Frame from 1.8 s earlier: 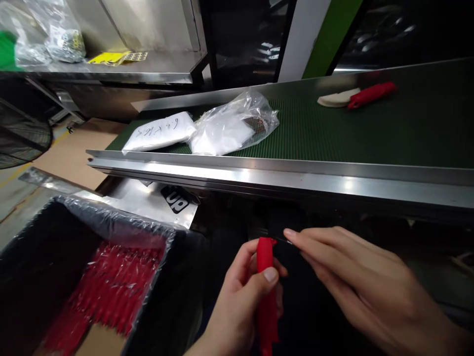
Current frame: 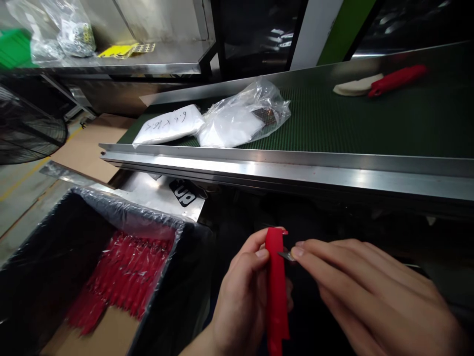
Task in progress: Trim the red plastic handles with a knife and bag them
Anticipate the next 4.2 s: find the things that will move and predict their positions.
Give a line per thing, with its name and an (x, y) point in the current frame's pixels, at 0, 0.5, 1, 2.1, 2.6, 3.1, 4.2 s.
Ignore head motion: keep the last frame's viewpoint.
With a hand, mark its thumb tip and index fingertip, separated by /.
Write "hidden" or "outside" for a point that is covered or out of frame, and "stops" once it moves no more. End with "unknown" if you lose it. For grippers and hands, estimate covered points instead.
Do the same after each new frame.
red plastic handle: (276, 290) (264, 268) (263, 269) (262, 286) (278, 289) (275, 274) (273, 307)
craft knife with cream handle: (326, 269) (316, 302) hidden (339, 253) (341, 242) (348, 259) (352, 246)
left hand: (265, 248)/(279, 235) (255, 233)/(268, 219) (272, 244)/(267, 217) (274, 278)/(284, 244) (292, 311)/(304, 270) (292, 281)/(287, 256) (263, 252)/(307, 267)
right hand: (330, 278)/(296, 258) (319, 318)/(285, 298) unknown

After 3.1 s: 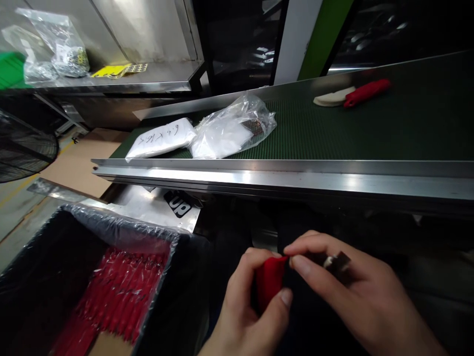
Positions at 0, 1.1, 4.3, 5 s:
red plastic handle: (270, 282) (268, 316) (327, 138) (327, 138)
red plastic handle: (367, 93) (367, 93) (341, 224) (276, 259)
craft knife with cream handle: (332, 262) (336, 249) (403, 252) (323, 253)
left hand: (283, 288)/(278, 263) (255, 261)/(296, 273) (335, 245)/(315, 217) (284, 283)/(273, 260)
right hand: (296, 259)/(287, 257) (319, 273)/(293, 259) (379, 235)/(360, 220) (293, 250)/(290, 242)

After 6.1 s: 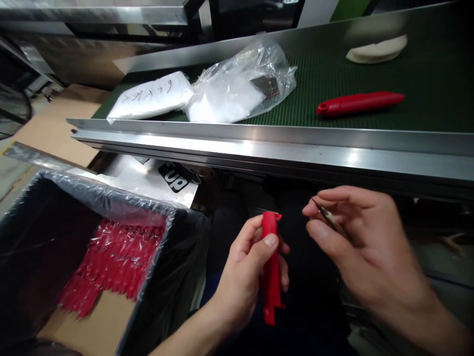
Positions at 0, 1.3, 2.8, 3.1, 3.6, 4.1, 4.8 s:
red plastic handle: (270, 267) (274, 284) (251, 248) (266, 270) (270, 280) (271, 288) (274, 313)
craft knife with cream handle: (332, 222) (330, 240) (343, 279) (353, 235) (363, 236) (356, 246) (377, 239)
left hand: (276, 233)/(278, 220) (265, 237)/(283, 231) (254, 212)/(261, 200) (296, 256)/(278, 231) (303, 275)/(287, 245) (284, 264)/(292, 244) (273, 260)/(319, 266)
right hand: (309, 228)/(311, 201) (324, 250)/(297, 230) (342, 275)/(317, 267) (329, 250)/(302, 229) (332, 235)/(311, 216) (340, 264)/(311, 247) (352, 258)/(332, 242)

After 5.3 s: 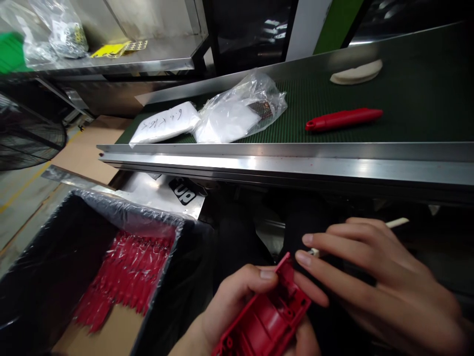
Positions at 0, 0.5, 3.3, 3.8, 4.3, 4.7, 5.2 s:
red plastic handle: (265, 318) (293, 342) hidden hidden (215, 247) (223, 245) (264, 231)
craft knife with cream handle: (352, 239) (389, 227) (379, 113) stops
small clear plastic bag: hidden hidden hidden hidden (236, 146) (247, 242) (256, 255)
left hand: (267, 271)/(312, 301) (291, 310)/outside unknown
right hand: (335, 269)/(297, 263) (359, 253)/(339, 233) (234, 127)/(239, 125) (234, 127)/(239, 125) (227, 142)/(240, 153) (253, 236)/(258, 247) (274, 243)/(270, 238)

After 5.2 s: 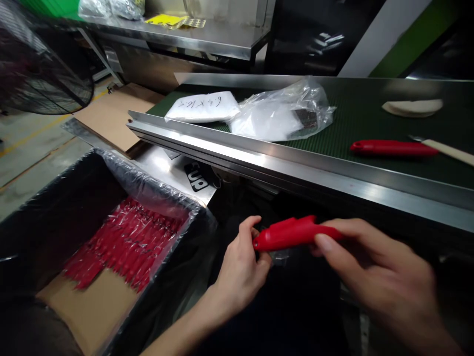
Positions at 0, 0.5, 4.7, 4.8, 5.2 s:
red plastic handle: (393, 149) (393, 149) (247, 239) (250, 234) (256, 241)
red plastic handle: (295, 234) (287, 259) hidden hidden hidden
small clear plastic bag: (276, 256) (267, 241) (302, 149) (297, 181) (281, 240)
small clear plastic bag: hidden hidden (302, 149) (297, 181) (281, 240)
left hand: (263, 254)/(260, 221) (265, 230)/(258, 224) (276, 227)/(251, 218) (281, 225)/(253, 213) (270, 241)/(259, 222)
right hand: (315, 248)/(310, 242) (327, 302)/(297, 281) (300, 142)/(300, 156) (300, 173)/(300, 187) (293, 235)/(291, 230)

